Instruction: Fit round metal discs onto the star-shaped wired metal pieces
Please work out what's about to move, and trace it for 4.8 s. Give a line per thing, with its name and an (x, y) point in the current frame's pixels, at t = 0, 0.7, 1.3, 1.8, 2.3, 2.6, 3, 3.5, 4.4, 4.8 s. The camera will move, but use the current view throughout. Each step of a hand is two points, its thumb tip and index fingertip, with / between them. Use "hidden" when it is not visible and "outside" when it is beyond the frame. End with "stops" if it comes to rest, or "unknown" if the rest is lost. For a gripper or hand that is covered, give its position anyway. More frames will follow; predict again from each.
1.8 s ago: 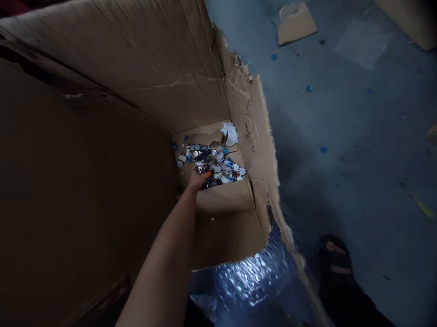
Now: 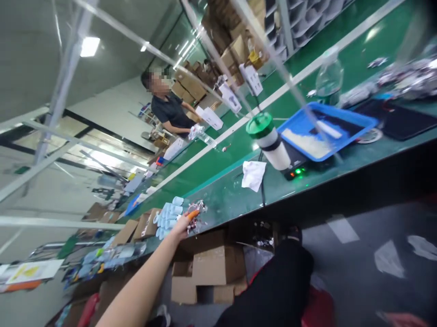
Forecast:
handful of star-shaped wired metal pieces: (196, 216) (203, 205) stops
rolled orange finger cot: hidden (198, 210) (198, 210) (198, 210) hidden hidden hidden hidden (177, 224) (148, 243)
small metal blade: hidden outside (215, 197) (217, 199) stops

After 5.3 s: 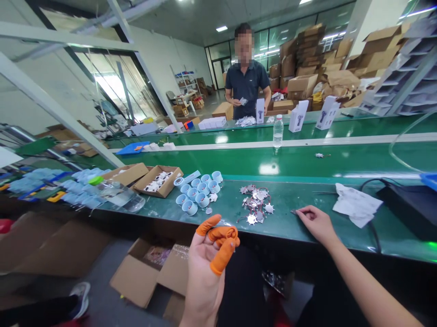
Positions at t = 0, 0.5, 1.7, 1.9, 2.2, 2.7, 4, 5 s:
star-shaped wired piece with disc: hidden hidden hidden hidden hidden (264, 187) (289, 204) (277, 188)
rolled orange finger cot: (232, 233) (238, 245) (227, 203) stops
left hand: (234, 241)/(217, 218) (242, 255)/(223, 230) (258, 221)/(253, 206) (265, 215)/(262, 202) (275, 211)/(271, 208) (282, 192)/(274, 183) (301, 210)/(293, 194) (257, 220)/(252, 213)

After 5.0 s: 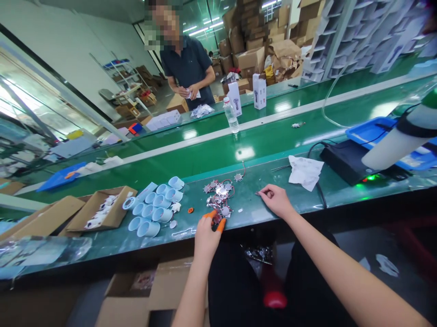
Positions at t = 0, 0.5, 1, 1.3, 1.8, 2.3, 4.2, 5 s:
star-shaped wired piece with disc: (216, 221) (205, 225) (213, 222) (220, 242) (222, 262) (222, 270) (238, 252) (252, 235)
white wiping cloth: (305, 172) (305, 172) (305, 172) (305, 172) (305, 172) (305, 172) (285, 180) (261, 212)
left hand: (222, 219)/(217, 212) (201, 224)/(198, 221) (208, 223)/(206, 218) (211, 244)/(209, 235) (212, 267)/(208, 255) (211, 278)/(208, 264) (234, 259)/(227, 242) (252, 231)/(246, 222)
right hand: (259, 192)/(261, 196) (259, 193)/(261, 195) (260, 193)/(262, 195) (259, 193)/(262, 196) (259, 194)/(262, 196) (258, 195)/(261, 196) (293, 176)/(298, 176) (255, 232)/(255, 231)

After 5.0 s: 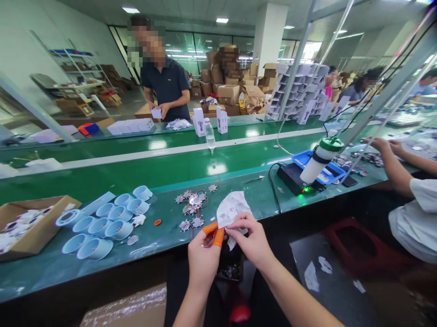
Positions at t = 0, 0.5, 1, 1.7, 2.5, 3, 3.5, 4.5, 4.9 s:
star-shaped wired piece with disc: (225, 233) (227, 232) (228, 233) hidden hidden hidden (219, 237) (216, 227) (212, 170)
white wiping cloth: (234, 212) (228, 227) (227, 230) (224, 238) (225, 237) (226, 241) (229, 231) (253, 200) (256, 202)
left hand: (225, 229)/(220, 224) (227, 234)/(223, 227) (226, 238)/(222, 229) (223, 247)/(218, 238) unknown
right hand: (228, 230)/(228, 230) (228, 227)/(232, 228) (223, 244)/(229, 232) (219, 254)/(225, 238) (221, 257)/(226, 239) (221, 250)/(228, 244) (234, 235)/(232, 227) (269, 218)/(259, 201) (286, 242)/(278, 232)

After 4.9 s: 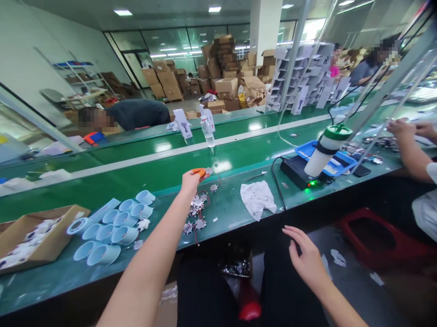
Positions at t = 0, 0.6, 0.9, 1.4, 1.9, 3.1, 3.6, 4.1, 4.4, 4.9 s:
star-shaped wired piece with disc: (208, 172) (188, 170) stops
star-shaped wired piece with disc: (188, 227) (188, 227) (188, 227) (188, 227) (189, 217) (191, 176) (184, 179) stops
left hand: (207, 169)/(205, 171) (183, 218)/(182, 213) (186, 235)/(184, 229) (185, 234)/(186, 231) (194, 225)/(196, 228) (189, 173)/(188, 174) (174, 176)/(170, 175) (178, 226)/(174, 218) (191, 236)/(181, 227) (198, 232)/(192, 226)
right hand: (292, 242)/(283, 231) (296, 253)/(288, 247) (284, 249)/(276, 245) (289, 260)/(282, 255) (285, 265)/(276, 261) (287, 276)/(279, 273) unknown

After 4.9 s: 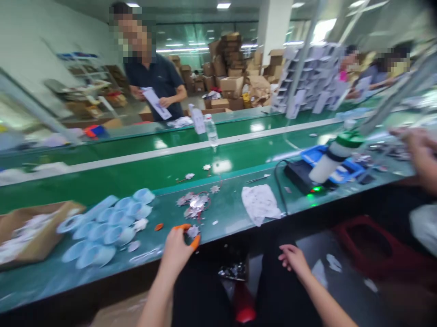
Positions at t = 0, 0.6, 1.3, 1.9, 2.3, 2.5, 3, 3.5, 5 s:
white wiping cloth: (261, 203) (261, 203) (265, 211) (209, 242) (207, 244) (208, 242) (207, 243) (206, 245) (206, 247)
left hand: (198, 235)/(192, 228) (196, 241)/(196, 225) (193, 235)/(196, 229) (193, 254)/(193, 246) (188, 262)/(191, 250) (188, 261)/(190, 251) (186, 263)/(189, 253) (185, 271)/(189, 262) outside
right hand: (280, 248)/(280, 249) (288, 212)/(287, 208) (273, 205)/(273, 201) (211, 232)/(204, 231) (200, 235)/(197, 229) (202, 235)/(198, 230) (203, 233)/(198, 231) (201, 233)/(198, 233) (205, 237)/(203, 234)

